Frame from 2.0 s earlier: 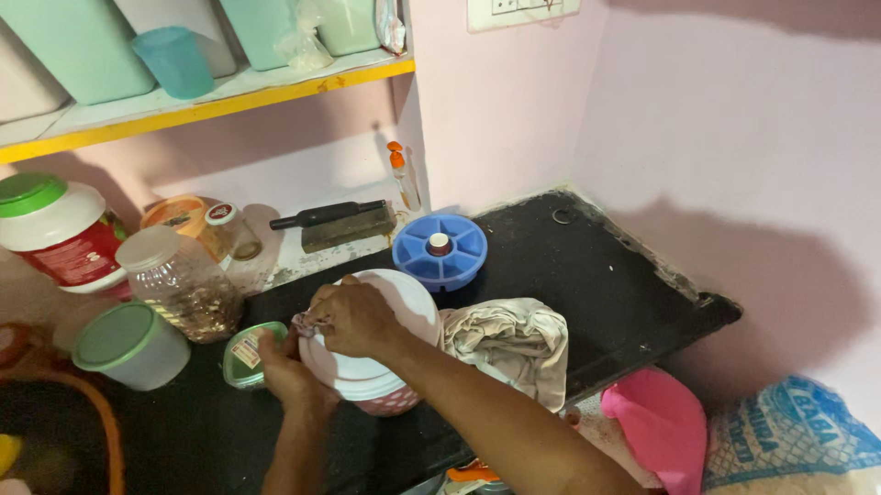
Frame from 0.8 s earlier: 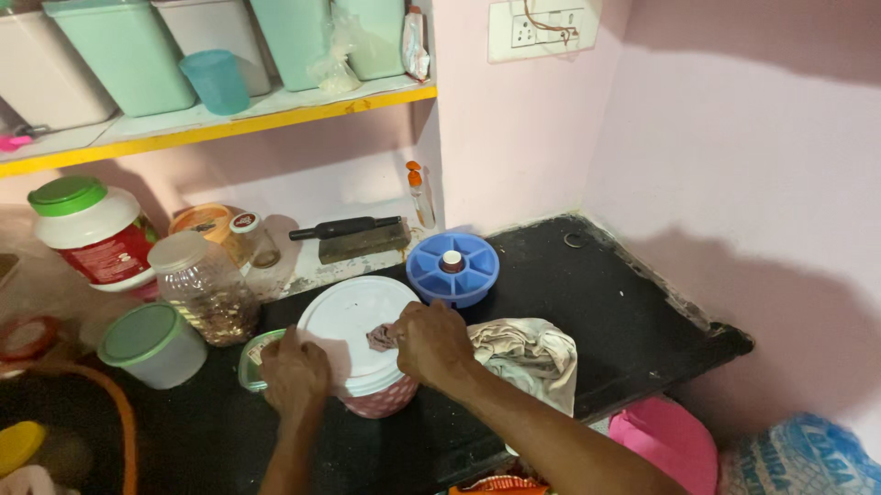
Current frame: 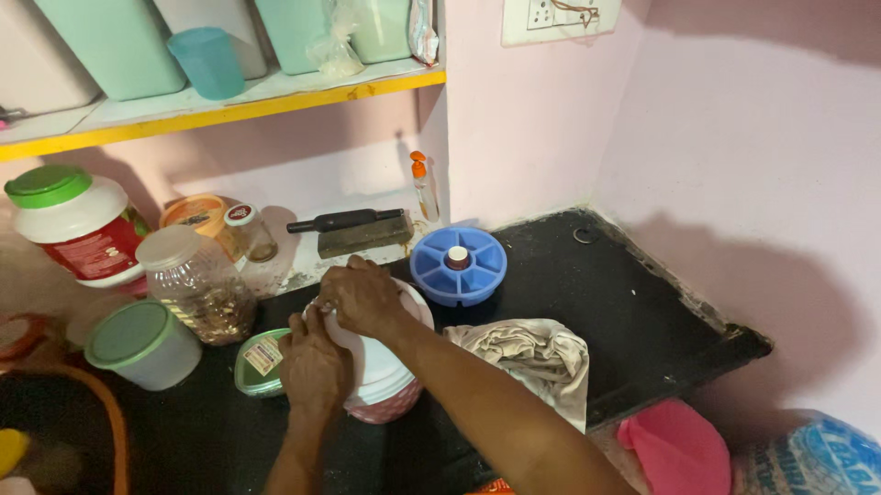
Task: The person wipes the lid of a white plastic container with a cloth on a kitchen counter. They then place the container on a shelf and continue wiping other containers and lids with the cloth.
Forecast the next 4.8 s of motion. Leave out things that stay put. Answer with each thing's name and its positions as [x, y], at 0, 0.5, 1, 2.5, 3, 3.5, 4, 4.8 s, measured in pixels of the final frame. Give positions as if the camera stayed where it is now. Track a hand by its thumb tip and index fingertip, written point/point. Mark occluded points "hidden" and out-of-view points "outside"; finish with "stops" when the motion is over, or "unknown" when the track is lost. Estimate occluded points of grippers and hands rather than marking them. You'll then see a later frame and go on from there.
small mauve cloth: [321, 307] [397, 300] [383, 299] [375, 357] [330, 322] [340, 308] [348, 307] [352, 378]
left hand: [331, 338]/[313, 304] [321, 336]/[313, 305] [311, 337]/[301, 309] [310, 334]/[303, 309] [312, 330]/[312, 325] [313, 329]/[312, 307] [315, 334]/[313, 308] [307, 335]/[304, 310]
right hand: [337, 306]/[325, 308] [422, 305]/[411, 308] [406, 305]/[393, 306] [378, 361]/[392, 352] [350, 317]/[340, 321] [366, 314]/[362, 316] [364, 308]/[358, 305] [379, 383]/[366, 386]

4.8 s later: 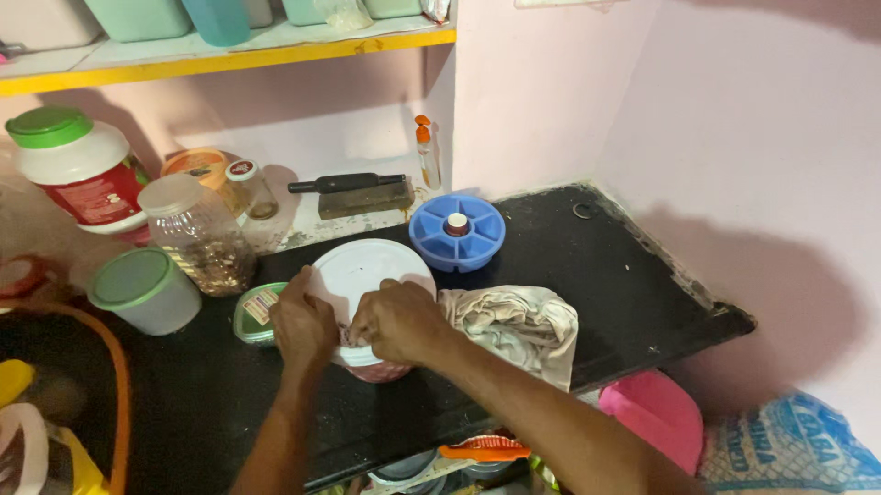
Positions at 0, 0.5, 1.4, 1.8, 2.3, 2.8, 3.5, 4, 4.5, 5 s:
small mauve cloth: [352, 334] [383, 287] [436, 242] [384, 279] [363, 304] [391, 267] [366, 261] [333, 316] [327, 293] [320, 287]
pink patterned container with white lid: [372, 311] [359, 311] [365, 308] [356, 312] [364, 309] [365, 312] [376, 321] [384, 324] [389, 316] [382, 305]
left hand: [310, 293]/[307, 270] [305, 298]/[293, 276] [308, 302]/[291, 280] [314, 295]/[279, 284] [310, 297]/[295, 290] [312, 299]/[304, 287] [304, 291]/[314, 296] [272, 286]/[320, 289] [290, 284]/[326, 297] [292, 276]/[327, 299]
right hand: [378, 341]/[365, 342] [382, 290]/[383, 294] [428, 224]/[433, 198] [373, 320]/[370, 294] [371, 323]/[375, 296] [384, 281]/[378, 282] [361, 268]/[374, 256] [327, 334]/[328, 298] [340, 311]/[334, 283] [332, 302]/[309, 287]

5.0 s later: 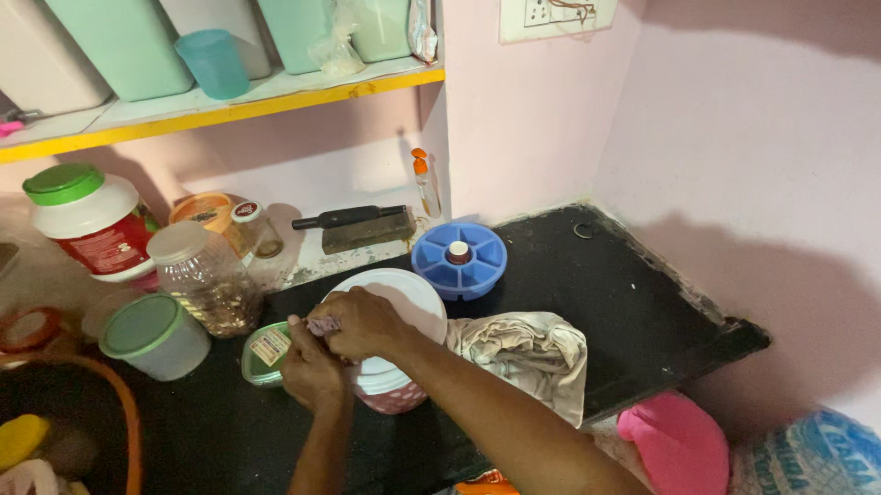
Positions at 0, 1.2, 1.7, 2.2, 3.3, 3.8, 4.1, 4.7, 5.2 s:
small mauve cloth: [324, 326] [340, 293] [343, 340] [352, 331] [412, 351] [448, 298] [446, 360] [441, 328] [418, 327]
left hand: [295, 318]/[331, 338] [313, 321]/[319, 328] [313, 323]/[327, 332] [328, 326]/[320, 329] [332, 329]/[331, 321] [406, 331]/[391, 293] [407, 327]/[390, 294] [403, 325]/[384, 292] [400, 322]/[382, 292]
right hand: [335, 341]/[312, 327] [353, 299]/[336, 286] [355, 354]/[349, 337] [371, 342]/[357, 319] [425, 351]/[411, 336] [439, 305]/[443, 294] [437, 356]/[449, 332] [428, 332]/[432, 317] [415, 334]/[412, 323]

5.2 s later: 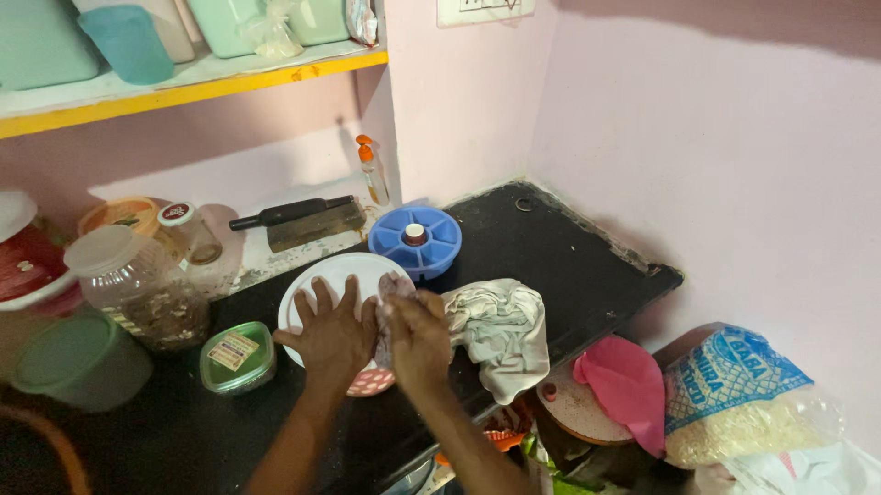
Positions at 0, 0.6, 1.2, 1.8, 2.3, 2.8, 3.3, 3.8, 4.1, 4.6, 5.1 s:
small mauve cloth: [392, 305] [387, 327] [385, 296] [390, 291] [400, 292] [396, 285] [399, 283] [384, 279] [378, 290] [381, 287] [380, 298]
pink patterned container with white lid: [348, 325] [348, 327] [341, 323] [352, 318] [363, 319] [356, 317] [359, 305] [344, 308] [337, 312] stops
left hand: [372, 303]/[349, 276] [370, 311]/[349, 277] [365, 310]/[346, 278] [369, 321]/[351, 293] [383, 319]/[373, 282] [383, 316]/[365, 279] [384, 315]/[370, 285] [373, 310]/[363, 277] [371, 310]/[364, 283] [374, 314]/[371, 293] [368, 324]/[365, 311]
right hand: [392, 311]/[385, 302] [386, 327]/[384, 314] [401, 270]/[399, 257] [404, 262]/[402, 259] [413, 262]/[410, 255] [413, 257]/[414, 251] [412, 259]/[417, 248] [400, 265]/[400, 257] [396, 274]/[400, 262] [399, 267]/[398, 265] [402, 281]/[412, 266]

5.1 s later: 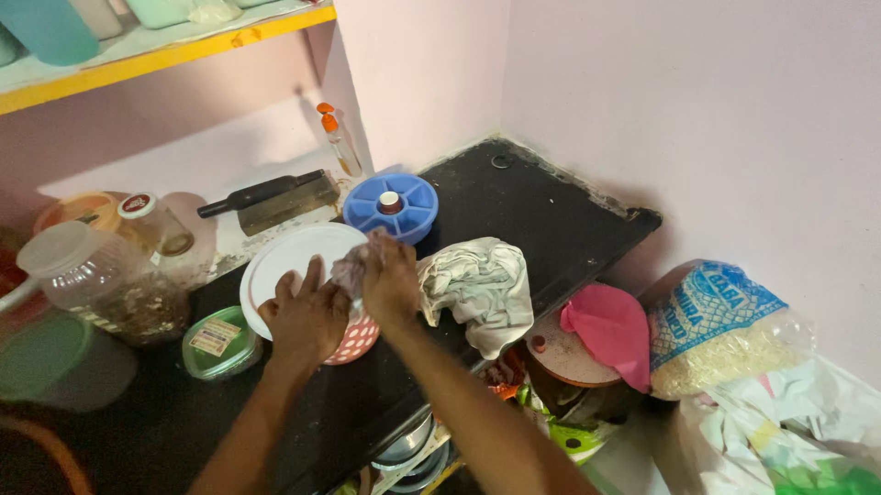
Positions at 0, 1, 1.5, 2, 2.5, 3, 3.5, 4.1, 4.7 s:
small mauve cloth: [351, 271] [361, 277] [361, 295] [362, 297] [358, 284] [330, 241] [346, 237] [319, 270] [317, 269]
left hand: [344, 299]/[340, 286] [352, 297]/[340, 260] [347, 305]/[342, 259] [346, 301]/[340, 263] [343, 301]/[337, 261] [378, 328]/[317, 272] [381, 331]/[290, 265] [385, 332]/[282, 251] [380, 329]/[288, 254]
right hand: [372, 251]/[380, 235] [371, 277]/[383, 259] [358, 307]/[366, 288] [365, 300]/[373, 286] [363, 292]/[362, 274] [342, 284]/[329, 255] [345, 255]/[333, 245] [344, 284]/[336, 292] [343, 286]/[330, 290]

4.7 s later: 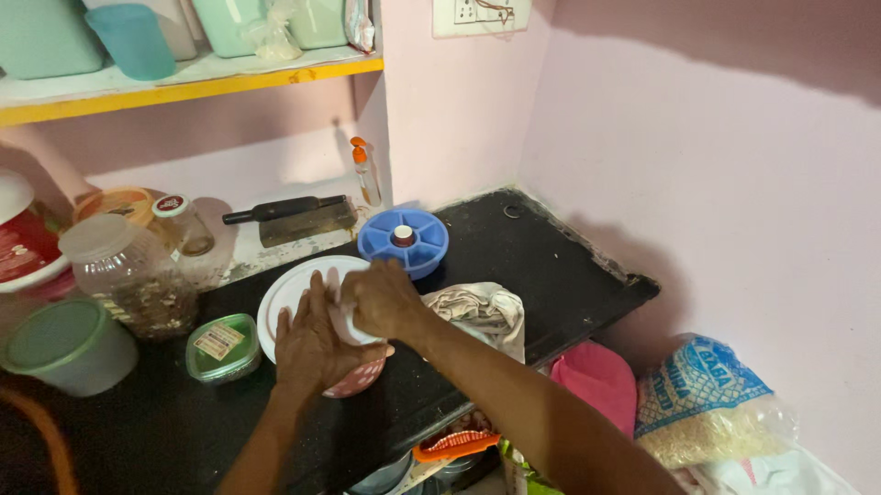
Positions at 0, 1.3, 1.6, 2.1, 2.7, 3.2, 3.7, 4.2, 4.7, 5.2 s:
small mauve cloth: [339, 292] [377, 272] [374, 282] [377, 284] [378, 282] [377, 282] [381, 283] [381, 282] [370, 274] [313, 336]
left hand: [388, 357]/[314, 274] [391, 351]/[357, 305] [390, 350]/[354, 308] [391, 351]/[354, 314] [394, 347]/[356, 311] [389, 350]/[359, 311] [368, 337]/[351, 301] [356, 313]/[333, 293] [321, 315]/[326, 289] [272, 316]/[270, 299]
right hand: [359, 311]/[347, 313] [372, 283]/[369, 262] [370, 300]/[369, 269] [370, 303]/[373, 272] [371, 303]/[378, 267] [365, 302]/[372, 266] [370, 305]/[381, 266] [371, 304]/[386, 268] [369, 280]/[370, 258] [321, 358]/[305, 330]

